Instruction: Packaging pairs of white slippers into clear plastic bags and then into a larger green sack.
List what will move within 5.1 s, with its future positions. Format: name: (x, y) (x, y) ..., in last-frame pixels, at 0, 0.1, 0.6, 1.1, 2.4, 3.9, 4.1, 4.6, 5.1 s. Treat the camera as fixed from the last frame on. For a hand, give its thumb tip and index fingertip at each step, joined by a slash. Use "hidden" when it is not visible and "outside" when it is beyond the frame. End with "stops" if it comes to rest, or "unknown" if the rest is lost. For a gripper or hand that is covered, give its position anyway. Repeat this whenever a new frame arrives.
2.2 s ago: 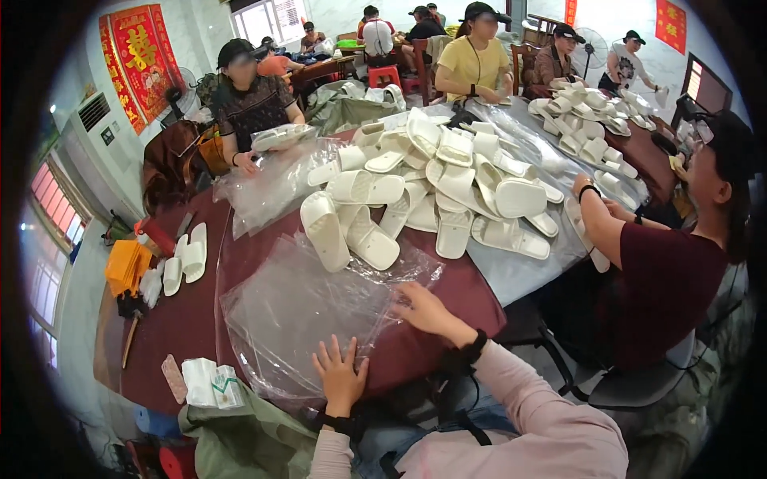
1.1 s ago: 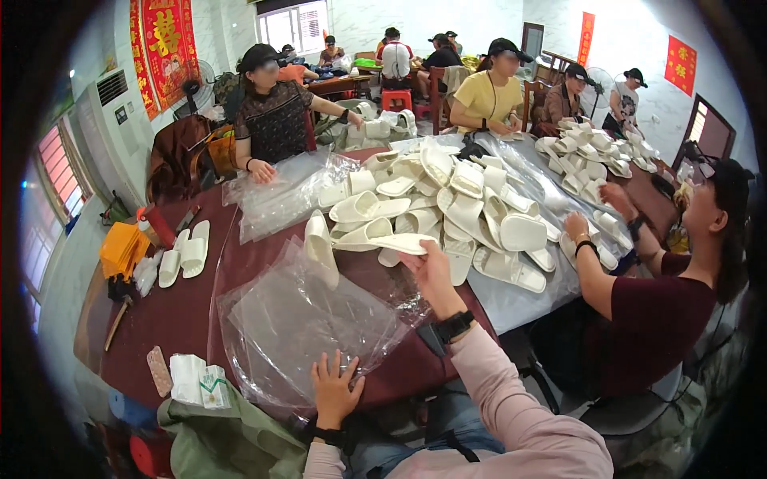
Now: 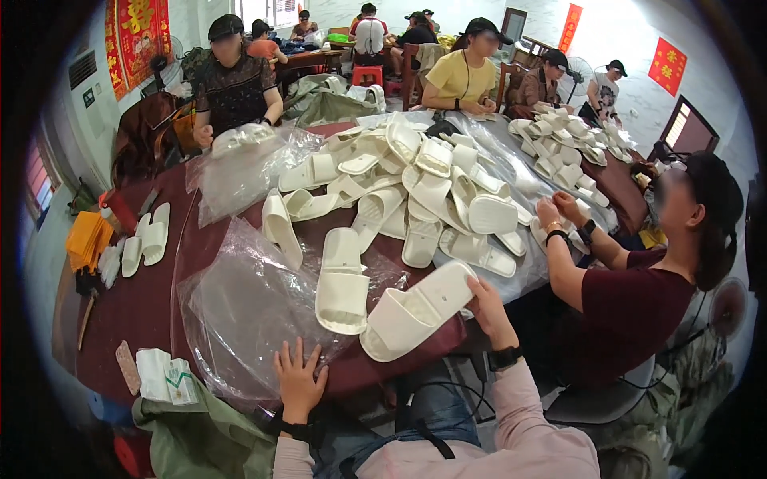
white slipper: (343, 281) (343, 281) (343, 281) (342, 288) (391, 287) (373, 355) (378, 341) (387, 325) (387, 320)
white slipper: (417, 311) (408, 300) (398, 290) (384, 306) (386, 336) (397, 399) (387, 385) (372, 359) (368, 355)
clear plastic bag: (261, 309) (261, 309) (261, 309) (261, 309) (261, 309) (270, 331) (264, 322) (254, 320) (275, 312)
left hand: (325, 369)/(318, 348) (322, 370)/(314, 349) (322, 369)/(314, 348) (319, 369)/(309, 348) (317, 367)/(313, 345) (299, 348)/(305, 332) (309, 349)/(313, 324) (333, 351)/(327, 324) (339, 351)/(329, 326)
right hand: (470, 279)/(462, 279) (455, 267)/(450, 261) (360, 301)/(368, 279) (350, 308)/(357, 293) (398, 300)/(397, 301) (390, 355)/(396, 359) (387, 345)/(391, 352) (400, 330)/(395, 333) (408, 328)/(388, 327)

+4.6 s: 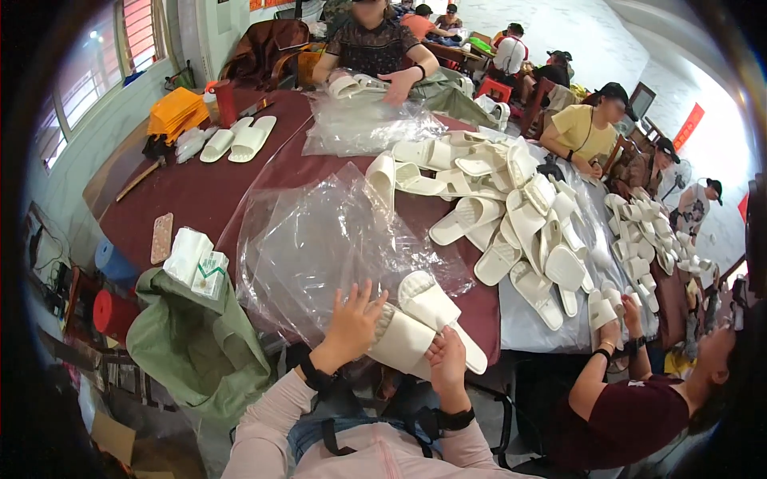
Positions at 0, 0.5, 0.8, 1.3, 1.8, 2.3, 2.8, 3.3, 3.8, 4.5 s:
white slipper: (440, 317) (442, 313) (440, 312) (428, 295) (431, 289) (430, 294) (431, 308) (391, 306) (162, 356) hidden
white slipper: (405, 342) (405, 337) (403, 331) (385, 306) (391, 300) (383, 297) (384, 289) (354, 309) (155, 367) hidden
clear plastic bag: (336, 254) (355, 256) (359, 264) (403, 277) (404, 281) (406, 283) (403, 289) (376, 313) (161, 371) (200, 326)
left hand: (377, 318)/(386, 292) (381, 320)/(385, 295) (378, 320)/(385, 291) (405, 350)/(428, 330) (377, 341)/(346, 296) (385, 335)/(385, 315) (381, 316)/(384, 301) (281, 270)/(298, 270) (104, 319)/(111, 318) (164, 310)/(166, 302)
right hand: (447, 327)/(441, 329) (455, 329)/(436, 321) (453, 330)/(433, 322) (442, 323)/(417, 309) (429, 307)/(421, 287) (410, 343)/(408, 325) (448, 331)/(448, 336) (489, 319)/(486, 307) (427, 344)/(412, 344) (411, 334)/(401, 328)

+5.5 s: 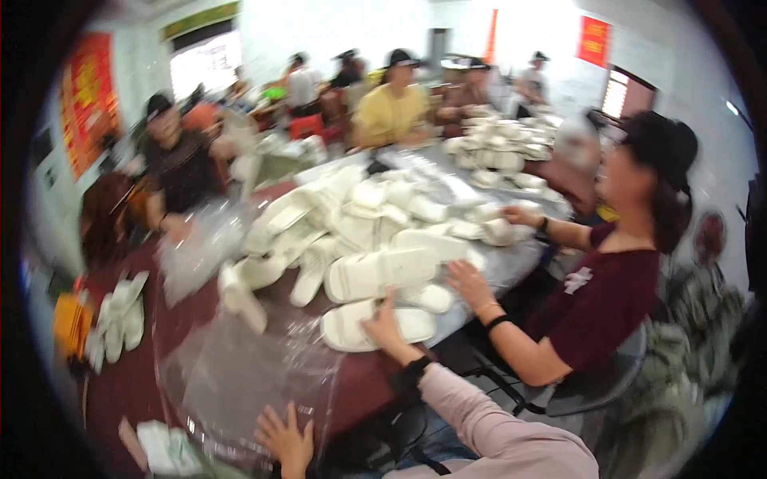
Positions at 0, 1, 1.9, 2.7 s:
white slipper: (378, 326) (375, 356) (337, 341) (336, 358)
white slipper: (381, 273) (386, 308) (365, 309) (356, 323)
left hand: (312, 426)/(289, 407) (293, 424)/(276, 404) (290, 422)/(276, 406) (291, 430)/(273, 409)
right hand: (363, 320)/(393, 285) (365, 344)/(376, 326) (337, 324)/(344, 313) (411, 338)/(411, 329)

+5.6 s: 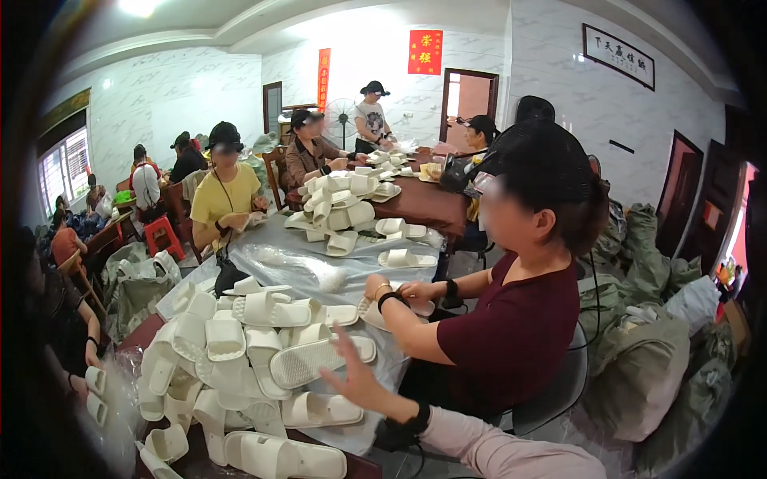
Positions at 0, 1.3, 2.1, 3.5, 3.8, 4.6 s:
right hand: (317, 377)/(331, 334) (365, 216)/(389, 186) (339, 224)/(331, 194) (320, 207)/(319, 186) (322, 212)/(325, 198) (304, 419)/(287, 398)

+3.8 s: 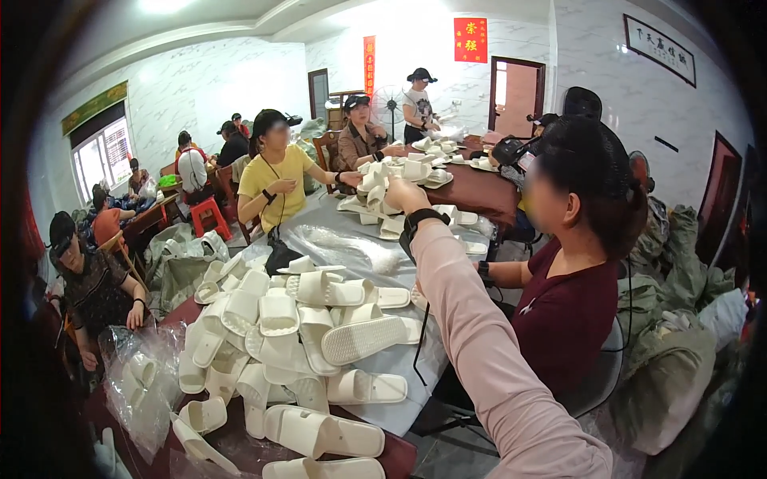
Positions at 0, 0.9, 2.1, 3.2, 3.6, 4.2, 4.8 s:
right hand: (388, 194)/(391, 181) (357, 392)/(343, 371) (386, 371)/(378, 351) (372, 394)/(371, 389) (357, 392)/(355, 384) (434, 192)/(470, 188) (322, 346)/(315, 332)

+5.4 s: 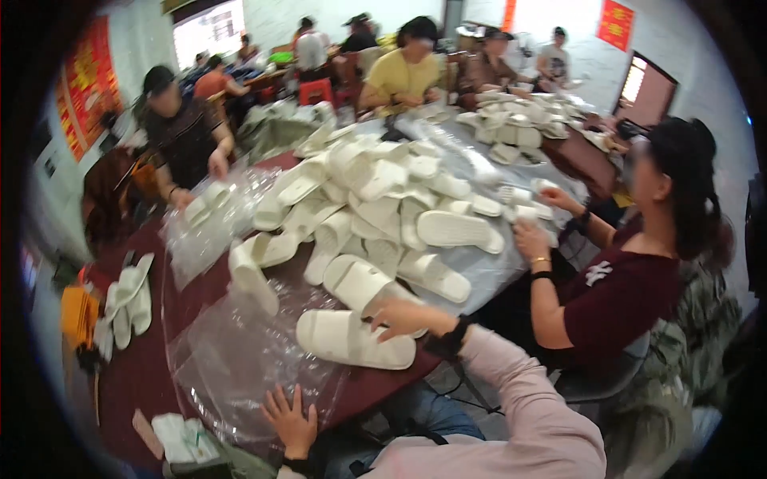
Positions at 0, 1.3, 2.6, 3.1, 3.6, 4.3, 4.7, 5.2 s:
white slipper: (355, 340) (373, 434) (344, 380) (337, 355) (346, 339) (391, 372) (260, 441) outside
white slipper: (372, 291) (372, 390) (380, 350) (380, 333) (395, 320) (390, 349) (239, 436) outside
clear plastic bag: (258, 365) (280, 336) (324, 337) (349, 332) (372, 337) (386, 381) (264, 469) outside
left hand: (314, 408)/(298, 387) (313, 388)/(303, 365) (361, 399)/(360, 376) (335, 397)/(309, 376) (356, 410)/(347, 385) (359, 395)/(365, 377) outside outside
right hand: (381, 339)/(375, 324) (394, 439)/(367, 427) (354, 397)/(350, 380) (343, 366)/(349, 349) (357, 358)/(358, 335) (397, 430)/(376, 393) (471, 476)/(434, 477) (403, 437)/(372, 415)

